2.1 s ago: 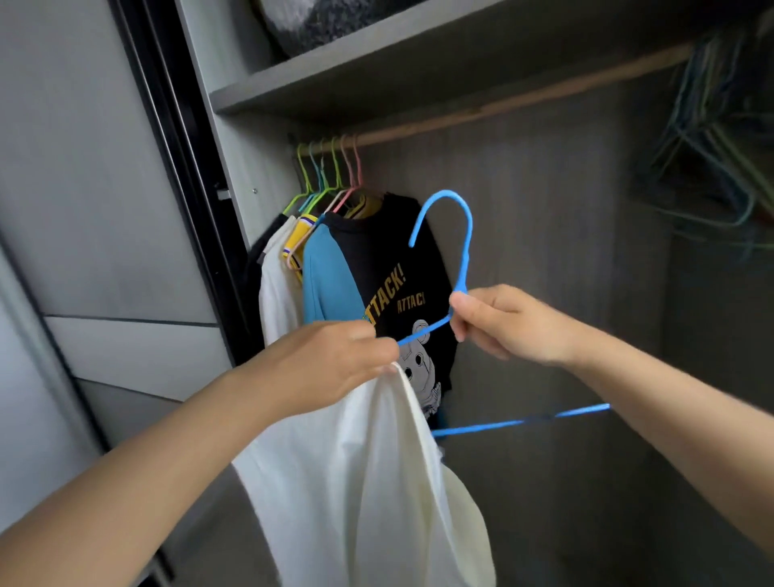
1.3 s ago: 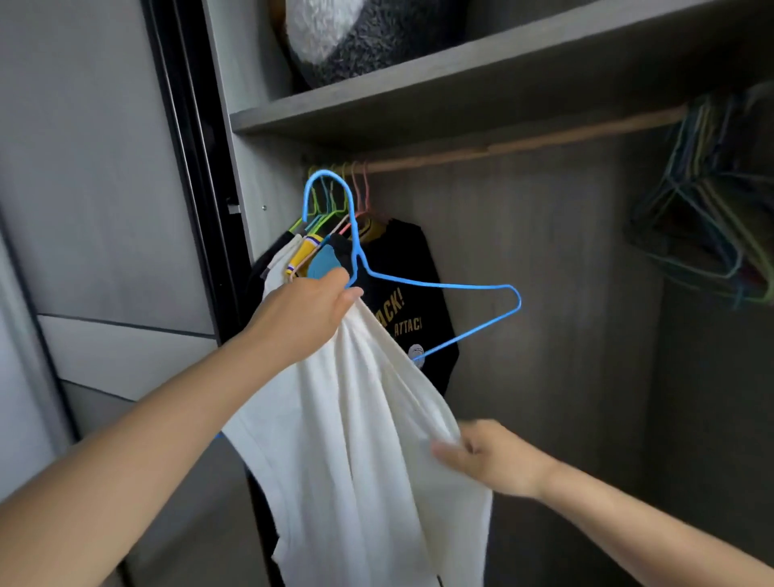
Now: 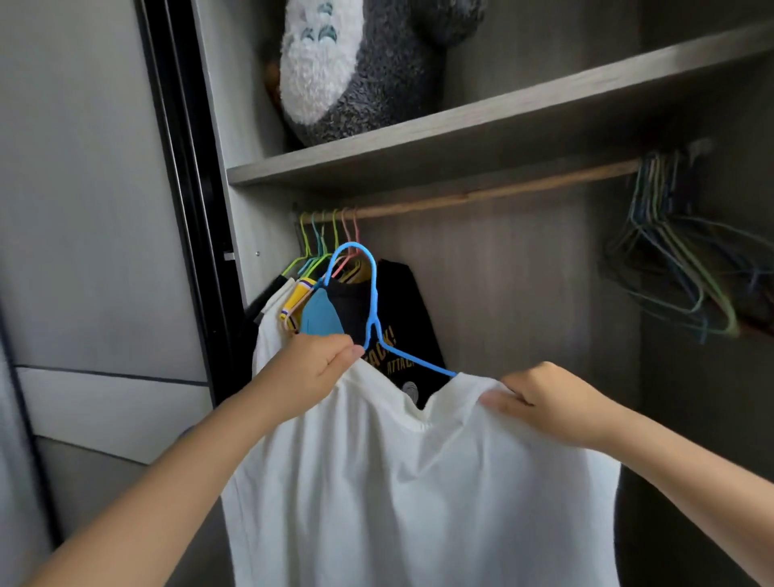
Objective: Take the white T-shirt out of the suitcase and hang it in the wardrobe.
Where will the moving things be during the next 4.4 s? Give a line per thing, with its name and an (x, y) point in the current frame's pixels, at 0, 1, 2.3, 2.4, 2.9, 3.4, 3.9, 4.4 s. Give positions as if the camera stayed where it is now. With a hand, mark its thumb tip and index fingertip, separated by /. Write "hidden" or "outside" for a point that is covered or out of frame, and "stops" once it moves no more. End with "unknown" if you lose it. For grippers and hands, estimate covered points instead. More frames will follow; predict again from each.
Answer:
white sleeveless T-shirt: (423, 490) (471, 471) (431, 362) (413, 330) (385, 350) (377, 347) (366, 356) (364, 377)
blue wire hanger: (375, 339) (439, 340) (404, 227) (391, 225) (379, 252) (376, 253) (369, 253) (369, 253)
left hand: (366, 341)/(334, 369) (404, 368)/(365, 380) (322, 309)/(303, 295) (321, 304)/(304, 294) (317, 298)/(311, 291) (313, 298)/(310, 286) (307, 316)/(297, 314) (233, 446)/(230, 433)
right hand: (473, 392)/(525, 401) (571, 393)/(586, 412) (440, 252)/(443, 266) (420, 253)/(421, 260) (375, 259)/(380, 266) (370, 276)/(365, 282) (335, 300)/(343, 288) (362, 408)/(361, 382)

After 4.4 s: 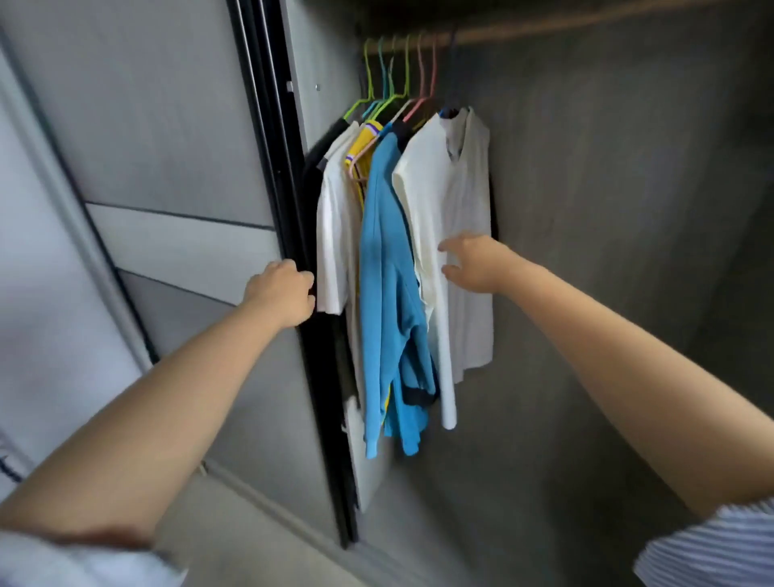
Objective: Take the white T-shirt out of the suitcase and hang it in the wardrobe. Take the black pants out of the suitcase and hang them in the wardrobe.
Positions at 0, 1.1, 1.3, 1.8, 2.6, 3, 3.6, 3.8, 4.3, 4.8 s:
left hand: (311, 290)/(305, 280) outside outside outside outside outside unknown
right hand: (443, 267)/(439, 243) outside outside outside outside outside unknown

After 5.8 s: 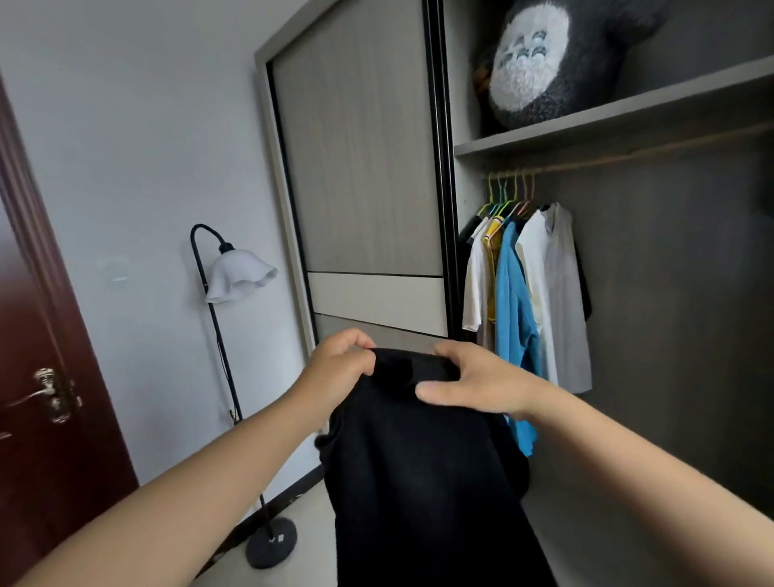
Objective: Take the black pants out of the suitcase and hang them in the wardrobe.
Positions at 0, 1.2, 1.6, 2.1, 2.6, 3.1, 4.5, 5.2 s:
black garment: (423, 472) (733, 363) (760, 341) (659, 294) (599, 282) (616, 280) (569, 297) (582, 287)
mint green wire hanger: hidden hidden hidden hidden (771, 175) (766, 177) (638, 231) (638, 247)
left hand: (372, 366)/(378, 359) (626, 359)/(628, 361) (672, 321)/(671, 324) (617, 279)/(622, 286) (607, 245)/(608, 248) (606, 234)/(611, 238) (555, 253)/(557, 251) (595, 253)/(578, 254)
right hand: (403, 390)/(421, 386) (683, 231)/(677, 265) (752, 242)/(743, 274) (684, 237)/(701, 253) outside (766, 171)/(769, 172) (632, 203)/(630, 227) (642, 220)/(633, 243)

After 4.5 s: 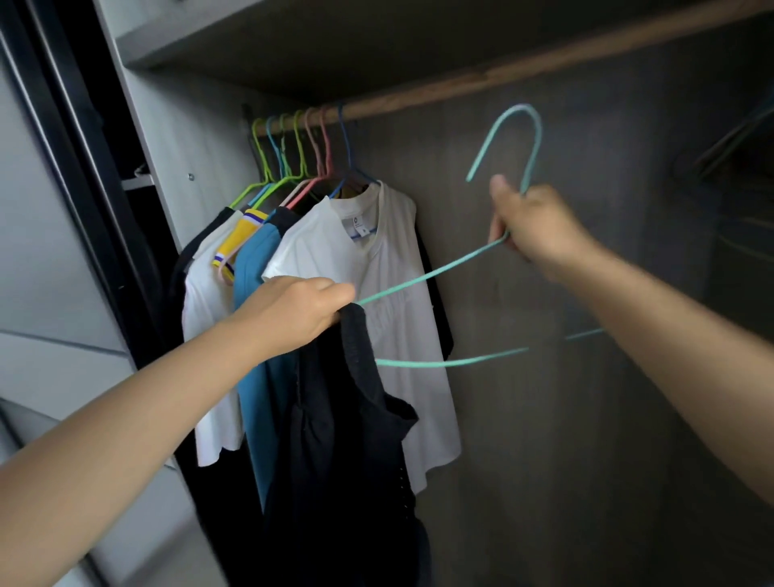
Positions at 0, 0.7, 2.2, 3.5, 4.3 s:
black garment: (345, 460) (370, 448) (426, 417) (448, 478) (514, 431)
mint green wire hanger: (508, 248) (510, 294) (346, 237) (379, 288) (450, 262)
left hand: (326, 307)/(332, 301) (415, 308)/(378, 310) (336, 261)/(308, 298) (383, 260)/(378, 270) (417, 299)/(366, 329)
right hand: (490, 174)/(490, 236) (516, 220)/(499, 283) (545, 254)/(553, 242) (437, 295)/(444, 300) (516, 241)/(547, 276)

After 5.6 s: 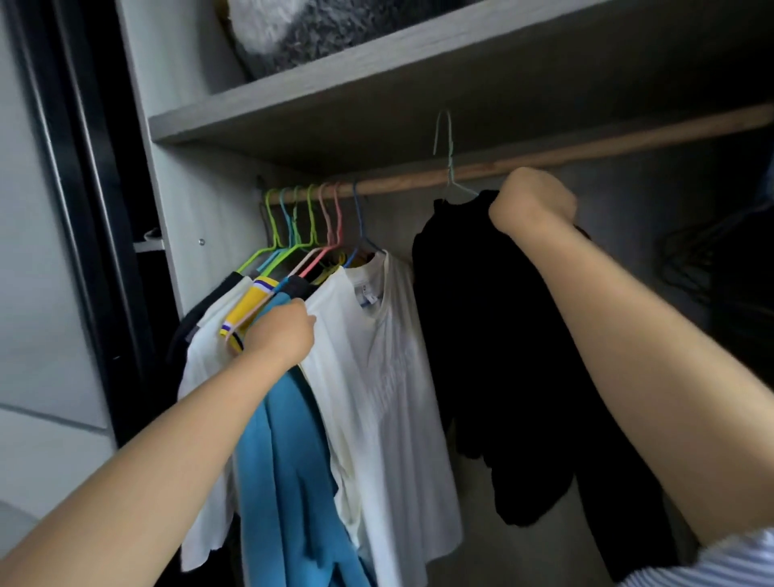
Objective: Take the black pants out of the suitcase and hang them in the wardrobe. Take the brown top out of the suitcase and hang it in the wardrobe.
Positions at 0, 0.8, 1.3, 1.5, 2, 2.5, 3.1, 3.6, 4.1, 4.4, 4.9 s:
black garment: (514, 351) (334, 396) (327, 386) (332, 406) hidden hidden hidden hidden hidden hidden hidden
mint green wire hanger: (452, 184) (340, 225) (336, 239) (335, 241) (312, 274) stops
left hand: (309, 306)/(291, 313) (281, 308)/(266, 327) (279, 329)/(265, 343) (272, 337)/(269, 341) (208, 439)/(206, 417) unknown
right hand: (507, 203)/(513, 202) (349, 261)/(349, 260) (335, 270)/(341, 279) (321, 278)/(342, 294) (348, 393)/(362, 375) unknown

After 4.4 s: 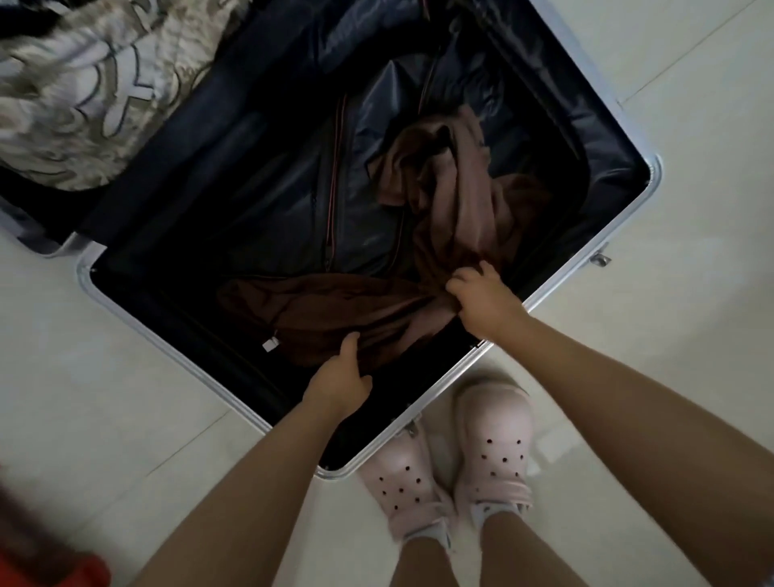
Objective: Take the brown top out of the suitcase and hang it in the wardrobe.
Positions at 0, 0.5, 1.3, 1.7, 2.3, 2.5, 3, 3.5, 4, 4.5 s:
brown top: (429, 260) (398, 371) hidden hidden hidden hidden hidden hidden hidden hidden
left hand: (369, 374)/(350, 326) (383, 395)/(370, 332) unknown
right hand: (460, 302)/(443, 285) (444, 397)/(441, 385) unknown

